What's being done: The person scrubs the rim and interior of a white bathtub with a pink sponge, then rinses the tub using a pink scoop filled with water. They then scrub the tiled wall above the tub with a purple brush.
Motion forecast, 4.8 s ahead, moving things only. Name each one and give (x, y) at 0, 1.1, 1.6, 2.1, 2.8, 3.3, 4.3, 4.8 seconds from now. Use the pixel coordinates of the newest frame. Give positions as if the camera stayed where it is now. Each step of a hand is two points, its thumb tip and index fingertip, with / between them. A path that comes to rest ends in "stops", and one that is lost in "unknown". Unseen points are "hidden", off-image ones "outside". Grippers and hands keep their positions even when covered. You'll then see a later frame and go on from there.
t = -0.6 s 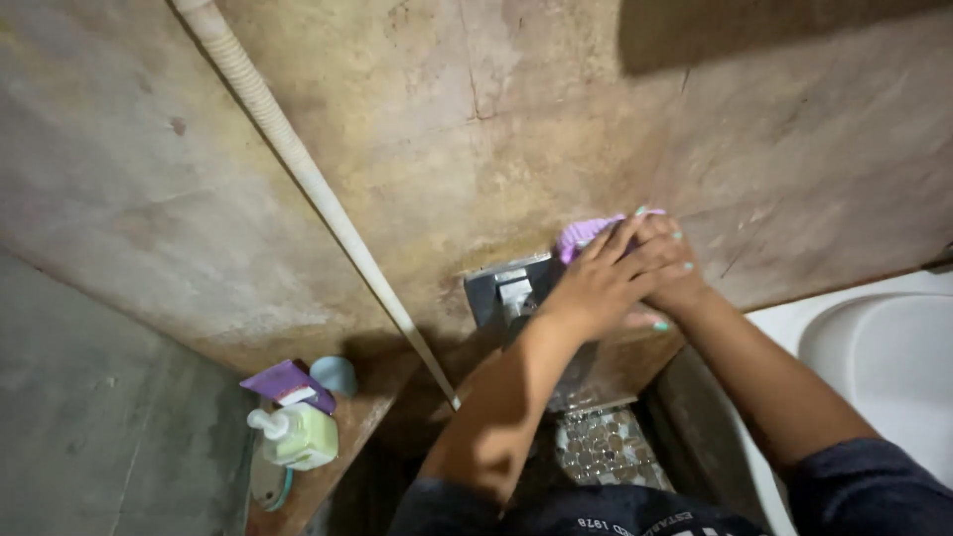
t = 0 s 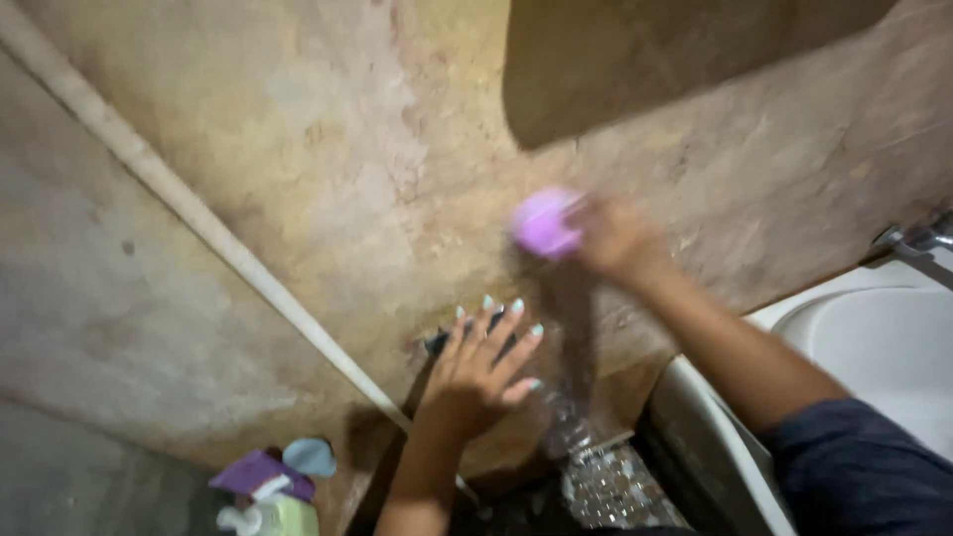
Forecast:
purple scrub brush: (548, 223) (749, 91) (787, 91) (795, 114) (672, 247) (696, 247) (743, 247) (700, 280)
left hand: (528, 379)/(534, 333) (514, 308)/(510, 235) (500, 307)/(488, 242) (493, 307)/(486, 238) (505, 299)/(481, 240) (494, 308)/(476, 245) (504, 301)/(478, 246) (497, 308)/(482, 241)
right hand: (563, 238)/(570, 226) (727, 122)/(771, 100) (752, 125)/(818, 86) (761, 147)/(827, 112) (684, 252)/(692, 248) (703, 251)/(712, 242) (739, 243)/(782, 247) (706, 273)/(721, 279)

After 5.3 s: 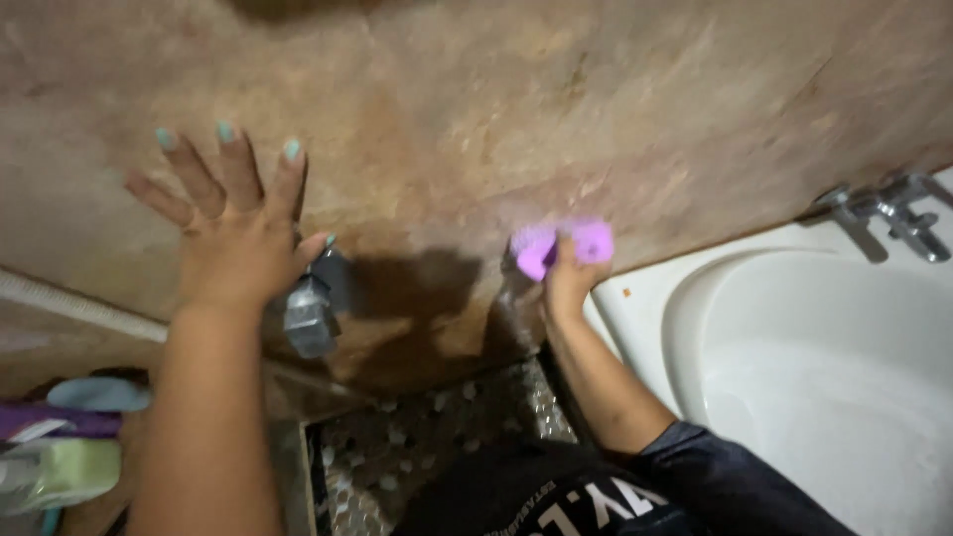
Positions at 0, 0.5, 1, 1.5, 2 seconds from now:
purple scrub brush: (561, 247) (499, 263) (433, 288) (416, 299) (401, 297)
left hand: (328, 244)/(298, 140) (287, 252)/(300, 185) (247, 359)/(259, 349) (246, 383)/(270, 375) (266, 390)/(278, 385)
right hand: (566, 235)/(595, 245) (494, 259)/(527, 265) (410, 300)/(454, 279) (400, 315)/(428, 292) (389, 315)/(411, 289)

